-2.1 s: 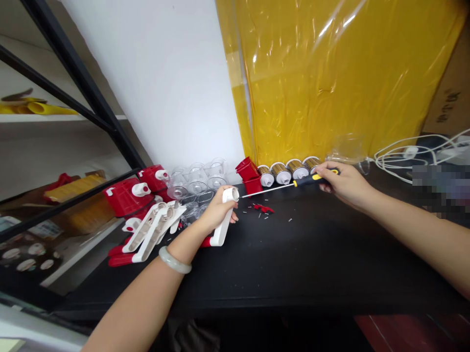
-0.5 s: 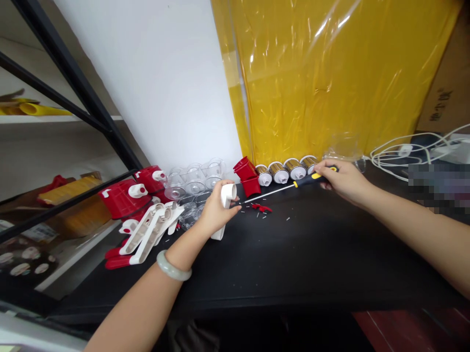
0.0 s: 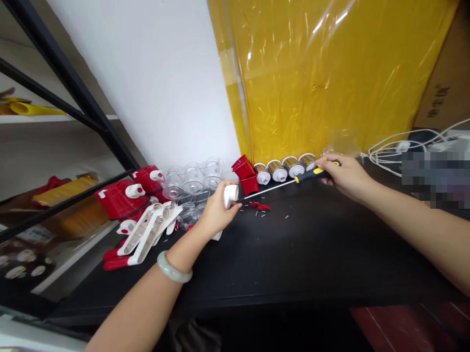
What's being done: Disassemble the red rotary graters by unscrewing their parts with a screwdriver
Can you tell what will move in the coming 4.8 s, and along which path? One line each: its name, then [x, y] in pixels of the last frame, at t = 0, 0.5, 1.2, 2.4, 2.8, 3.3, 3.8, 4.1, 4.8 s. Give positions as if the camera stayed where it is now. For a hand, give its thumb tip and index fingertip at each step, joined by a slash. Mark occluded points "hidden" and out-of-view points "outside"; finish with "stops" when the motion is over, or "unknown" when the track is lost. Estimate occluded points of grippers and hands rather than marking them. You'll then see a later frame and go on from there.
black and yellow screwdriver: [299, 180] [295, 174] [294, 177] [287, 180] [285, 181] [287, 177] [283, 179] [285, 178] [280, 180]
white crank handle with red grip: [223, 215] [219, 210] [220, 204] [218, 216] [216, 222] [216, 227] stops
white crank handle cover: [228, 200] [218, 203] [219, 199] [220, 204] [219, 212] [219, 220] stops
left hand: [239, 205]/[235, 186] [232, 191]/[221, 177] [227, 189]/[212, 178] [223, 197]/[222, 184] [224, 202]/[225, 190] [231, 207]/[228, 194] [231, 207]/[229, 194] [234, 210]/[231, 196] [229, 207]/[227, 193]
right hand: [312, 163]/[318, 170] [318, 159]/[317, 165] [322, 162]/[321, 166] [309, 160]/[317, 184] [305, 175]/[311, 179] [309, 168]/[307, 166] [308, 171]/[305, 169] [314, 172]/[314, 153] [304, 177]/[303, 170]

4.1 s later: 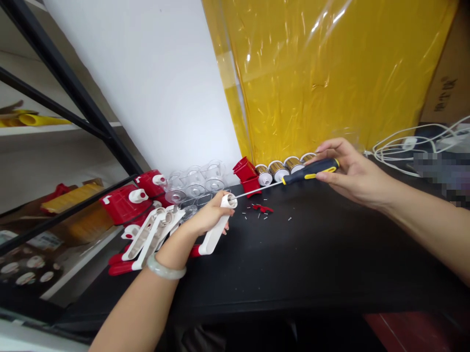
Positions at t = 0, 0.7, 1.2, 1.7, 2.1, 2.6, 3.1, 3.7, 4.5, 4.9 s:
right hand: [316, 174]/[315, 154] [306, 179]/[305, 171] [309, 168]/[307, 175] [316, 157]/[310, 174] [309, 175]/[307, 156] [309, 176]/[302, 170] [317, 160]/[307, 169] [319, 172]/[312, 153] [317, 170]/[315, 152] [320, 170]/[311, 161]

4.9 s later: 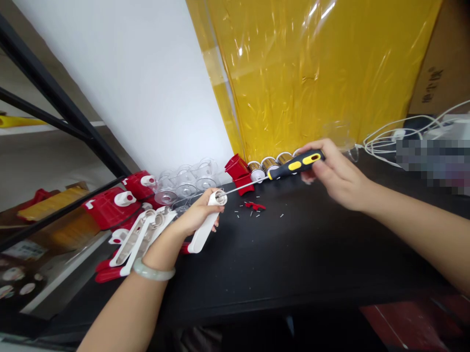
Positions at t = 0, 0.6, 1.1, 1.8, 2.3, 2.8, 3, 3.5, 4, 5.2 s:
right hand: [307, 166]/[298, 157] [306, 166]/[300, 145] [306, 166]/[301, 150] [307, 163]/[304, 157] [315, 164]/[302, 151] [305, 167]/[302, 142] [310, 164]/[300, 149] [319, 161]/[301, 158] [317, 158]/[303, 165] [311, 170]/[308, 154]

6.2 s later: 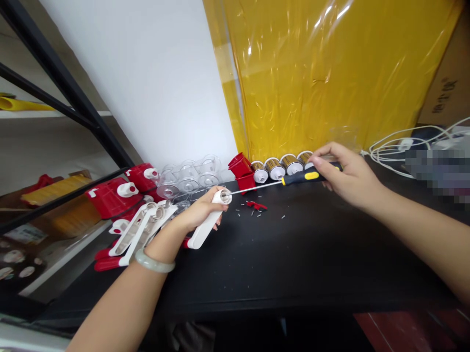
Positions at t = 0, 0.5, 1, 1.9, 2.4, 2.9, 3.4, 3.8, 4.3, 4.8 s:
black and yellow screwdriver: [286, 181] [285, 178] [287, 174] [288, 178] [288, 174] [288, 179] [289, 179] [299, 172] [303, 174] [304, 184]
white crank handle with red grip: [205, 226] [204, 224] [205, 225] [206, 226] [207, 225] [208, 222] [212, 225] [215, 226] [211, 224] [206, 222]
white crank handle cover: [209, 220] [207, 218] [209, 219] [209, 220] [210, 219] [211, 215] [216, 218] [220, 219] [215, 217] [209, 215]
left hand: [229, 209]/[228, 194] [228, 208]/[226, 193] [229, 208]/[227, 193] [231, 209]/[229, 194] [230, 208]/[226, 191] [235, 210]/[224, 184] [236, 211]/[230, 188] [240, 211]/[235, 195] [231, 187]/[231, 192] [216, 178]/[226, 191]
right hand: [313, 162]/[313, 162] [311, 162]/[312, 161] [309, 160]/[311, 161] [308, 161]/[310, 162] [311, 158]/[315, 160] [306, 162]/[310, 164] [306, 161]/[311, 164] [314, 154]/[320, 157] [318, 160]/[322, 164] [321, 183]/[319, 178]

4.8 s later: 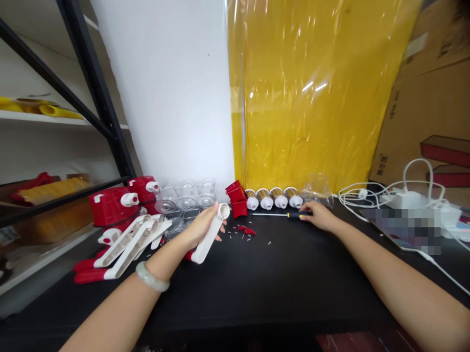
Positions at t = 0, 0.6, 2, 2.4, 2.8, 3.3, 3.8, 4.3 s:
white crank handle with red grip: [207, 239] [215, 213] [225, 209] [230, 210] [121, 231] [127, 237] [218, 228] [239, 237]
white crank handle cover: [211, 233] [216, 208] [204, 203] [216, 208] [167, 215] [166, 224] [164, 235] [162, 247]
left hand: [223, 201]/[226, 213] [218, 211]/[219, 201] [211, 210]/[204, 193] [231, 223]/[220, 201] [173, 226]/[162, 208] [168, 238]/[164, 220] [241, 229]/[238, 212] [254, 246]/[255, 226]
right hand: [303, 216]/[301, 212] [223, 210]/[225, 221] [237, 203]/[240, 211] [239, 201]/[242, 210] [232, 208]/[234, 213] [243, 233]/[247, 238] [255, 228]/[248, 220] [250, 233]/[246, 232]

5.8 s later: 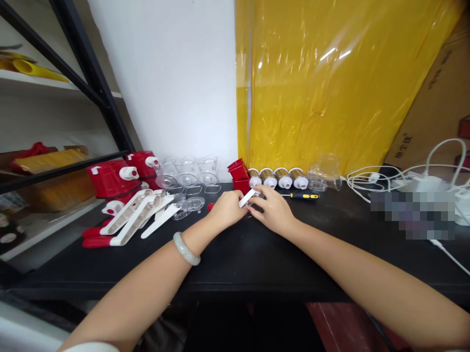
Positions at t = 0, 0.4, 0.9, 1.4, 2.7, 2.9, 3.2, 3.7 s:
white crank handle with red grip: [242, 202] [243, 203] [246, 202] [245, 198] [250, 209] [250, 209] [251, 210] [235, 188]
left hand: [246, 209]/[244, 207] [247, 208]/[245, 206] [248, 208]/[247, 206] [244, 207]/[244, 202] [251, 217]/[257, 207] [250, 217]/[256, 208] [255, 218]/[259, 209] [235, 199]/[229, 193]
right hand: [252, 207]/[247, 202] [254, 206]/[248, 202] [253, 207]/[255, 207] [258, 212]/[258, 213] [259, 208]/[255, 199] [260, 208]/[255, 200] [258, 209]/[257, 202] [260, 202]/[260, 186]

